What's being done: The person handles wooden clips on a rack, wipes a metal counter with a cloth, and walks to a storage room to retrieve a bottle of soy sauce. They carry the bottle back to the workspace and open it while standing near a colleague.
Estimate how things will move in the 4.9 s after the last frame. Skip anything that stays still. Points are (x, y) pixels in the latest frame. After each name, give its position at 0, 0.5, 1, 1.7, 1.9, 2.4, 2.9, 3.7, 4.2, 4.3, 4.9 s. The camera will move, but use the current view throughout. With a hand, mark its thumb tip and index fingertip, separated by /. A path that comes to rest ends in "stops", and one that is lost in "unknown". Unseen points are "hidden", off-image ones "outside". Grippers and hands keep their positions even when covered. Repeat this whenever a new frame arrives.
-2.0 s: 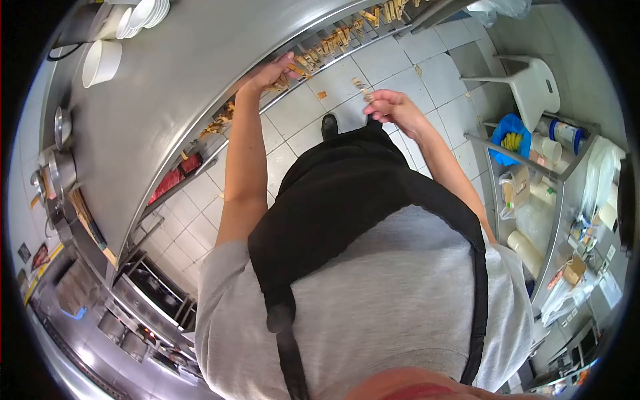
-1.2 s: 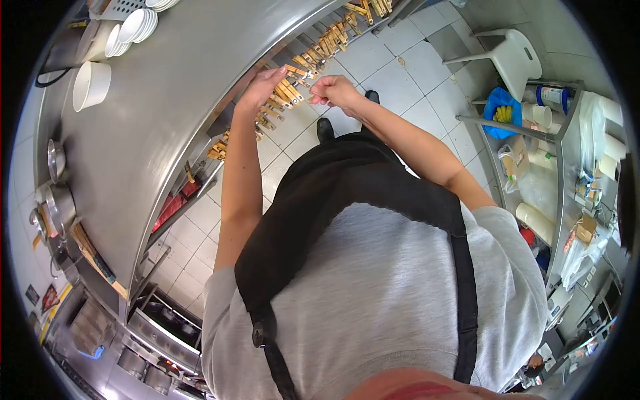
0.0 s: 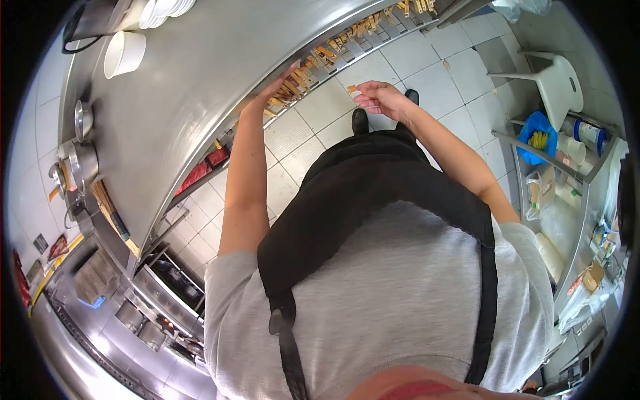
wooden clothespin: hidden hidden hidden hidden hidden (426, 26) (415, 9) (412, 7) (429, 31) stops
left hand: (295, 62)/(286, 62) (300, 64)/(300, 70) (297, 66)/(290, 67) (360, 23)/(341, 8) (386, 13)/(366, 8) (397, 18)/(395, 22) (406, 23)/(397, 20) (405, 26)/(395, 20) (397, 21)/(393, 24) (399, 21)/(395, 24) (407, 25)/(400, 25)
right hand: (361, 87)/(355, 86) (328, 96)/(325, 95) (337, 93)/(334, 93) (402, 79)/(396, 78) (426, 71)/(420, 69) (427, 40)/(418, 37) (407, 8)/(405, 3) (400, 11)/(397, 5) (427, 28)/(427, 29) (424, 32)/(424, 32) (426, 37)/(424, 40)

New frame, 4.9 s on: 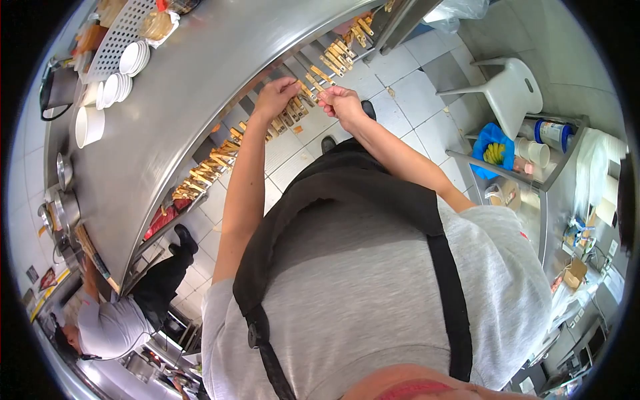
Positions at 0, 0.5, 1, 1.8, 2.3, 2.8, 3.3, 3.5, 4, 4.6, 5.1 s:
left hand: (299, 83)/(297, 82) (295, 81)/(295, 81) (295, 80)/(296, 81) (300, 76)/(297, 83) (315, 65)/(314, 52) (313, 67)/(315, 53) stops
right hand: (320, 90)/(319, 93) (327, 94)/(328, 96) (323, 88)/(324, 91) (336, 71)/(335, 67) (331, 68)/(337, 61) (336, 65)/(339, 63) (348, 61)/(346, 49) (353, 50)/(348, 38) (360, 44)/(353, 40) (376, 36)/(357, 39) (373, 37)/(363, 37)

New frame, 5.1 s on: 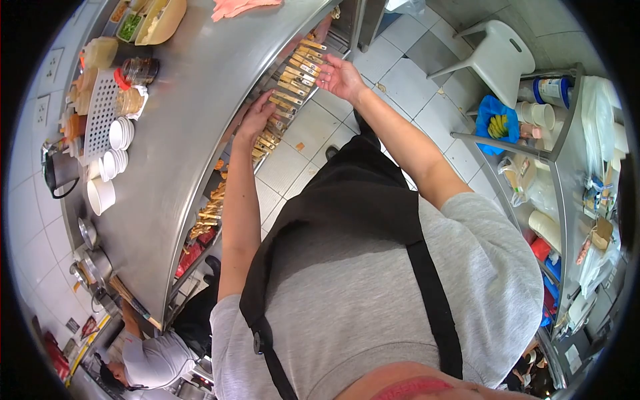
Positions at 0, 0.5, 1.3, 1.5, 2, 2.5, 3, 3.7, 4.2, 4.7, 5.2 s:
wooden clothespin: hidden hidden hidden hidden (319, 42) (329, 28) (337, 29) (275, 159) (224, 214) stops
left hand: (275, 102)/(278, 89) (276, 101)/(277, 88) (315, 33)/(295, 34) (305, 34)/(294, 34) (307, 35)/(296, 40) (308, 33)/(307, 39) (307, 37)/(295, 39) (203, 200)/(193, 195) (185, 209)/(187, 197) (209, 214)/(206, 207) (205, 227)/(206, 220)
right hand: (330, 52)/(320, 54) (331, 51)/(324, 55) (336, 41)/(326, 42) (340, 37)/(332, 33) (331, 42)/(325, 40) (348, 19)/(345, 20) (348, 23)/(345, 21) (283, 155)/(282, 157) (228, 213)/(231, 213) (224, 220)/(226, 220) (229, 227)/(232, 224)

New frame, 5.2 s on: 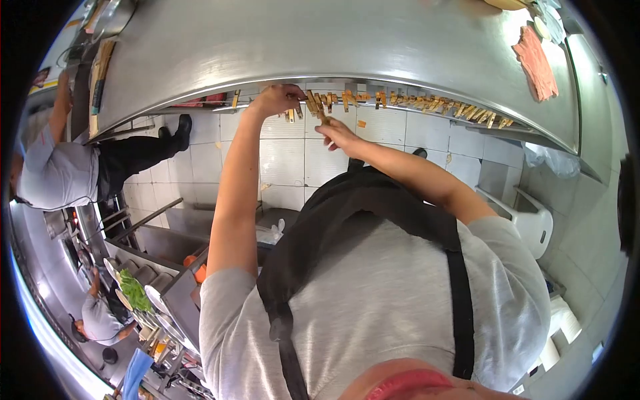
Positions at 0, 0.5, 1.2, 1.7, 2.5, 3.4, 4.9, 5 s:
wooden clothespin: hidden hidden hidden hidden (530, 127) (524, 156) (454, 134) (452, 134)
left hand: (296, 99)/(301, 94) (295, 104)/(300, 97) (296, 106)/(299, 98) (347, 73)/(340, 60) (523, 121)/(510, 118) (475, 83)/(469, 70) (441, 103)/(437, 86) (441, 104)/(435, 86)
right hand: (318, 126)/(319, 126) (303, 123)/(301, 131) (308, 122)/(307, 122) (441, 126)/(440, 128) (530, 137)/(529, 127) (523, 162)/(519, 160) (455, 142)/(453, 144) (453, 143)/(451, 145)

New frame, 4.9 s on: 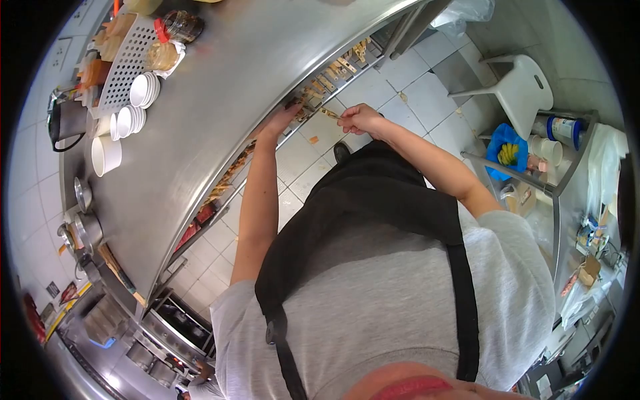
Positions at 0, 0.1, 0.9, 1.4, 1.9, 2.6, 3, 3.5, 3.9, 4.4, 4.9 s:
wooden clothespin: (331, 114) (330, 116) (309, 111) hidden hidden hidden hidden hidden hidden hidden hidden
wooden clothespin: hidden hidden hidden (411, 9) (406, 16) (308, 142) (273, 159) (261, 158) hidden hidden hidden
wooden clothespin: hidden hidden hidden hidden hidden hidden hidden hidden hidden (413, 5) (419, 17)
left hand: (301, 102)/(291, 89) (302, 101)/(291, 89) (311, 115)/(310, 103) (307, 105)/(295, 93) (296, 96)/(284, 88) (249, 142)/(243, 141) (256, 155)/(257, 147) (250, 161)/(248, 156) (256, 154)/(249, 149) (249, 147)/(243, 134) (366, 62)/(359, 35)
right hand: (338, 119)/(341, 121) (337, 122)/(340, 124) (316, 116)/(322, 122) (412, 18)/(413, 14) (413, 23)/(407, 18) (317, 143)/(314, 142) (283, 160)/(283, 164) (269, 164)/(271, 167) (297, 141)/(306, 144) (419, 7)/(415, 4) (427, 22)/(424, 25)

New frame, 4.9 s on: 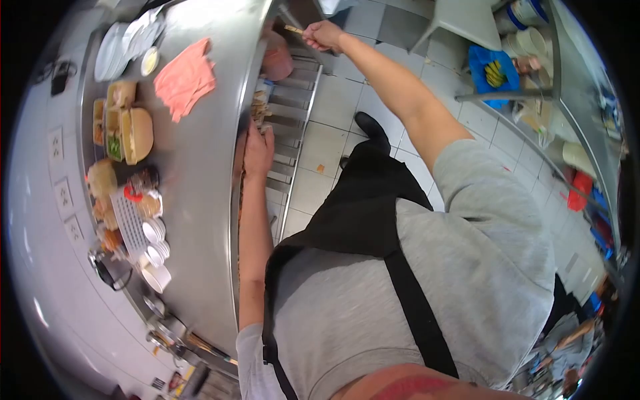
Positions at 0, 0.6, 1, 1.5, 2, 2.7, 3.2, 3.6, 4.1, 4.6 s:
wooden clothespin: (295, 30) (300, 71) (291, 82) (279, 92) (278, 85) (278, 85) hidden hidden hidden hidden
wooden clothespin: hidden hidden hidden hidden (274, 39) (271, 58) (276, 70) (275, 94) (272, 98) (278, 93)
left hand: (270, 125)/(247, 109) (268, 89)/(262, 76) (268, 87)/(269, 84) (267, 81)/(267, 83) (271, 84)/(269, 85) (271, 88)/(266, 87) (268, 87)/(267, 85) (263, 92)/(256, 100) (261, 93)/(251, 100) (261, 96)/(245, 99)
right hand: (301, 30)/(302, 36) (316, 70)/(310, 71) (306, 83)/(300, 82) (286, 86)/(281, 85) (278, 34)/(274, 32) (278, 57)/(274, 54) (285, 82)/(285, 81) (286, 91)/(283, 91) (283, 98)/(281, 98) (289, 86)/(289, 83)

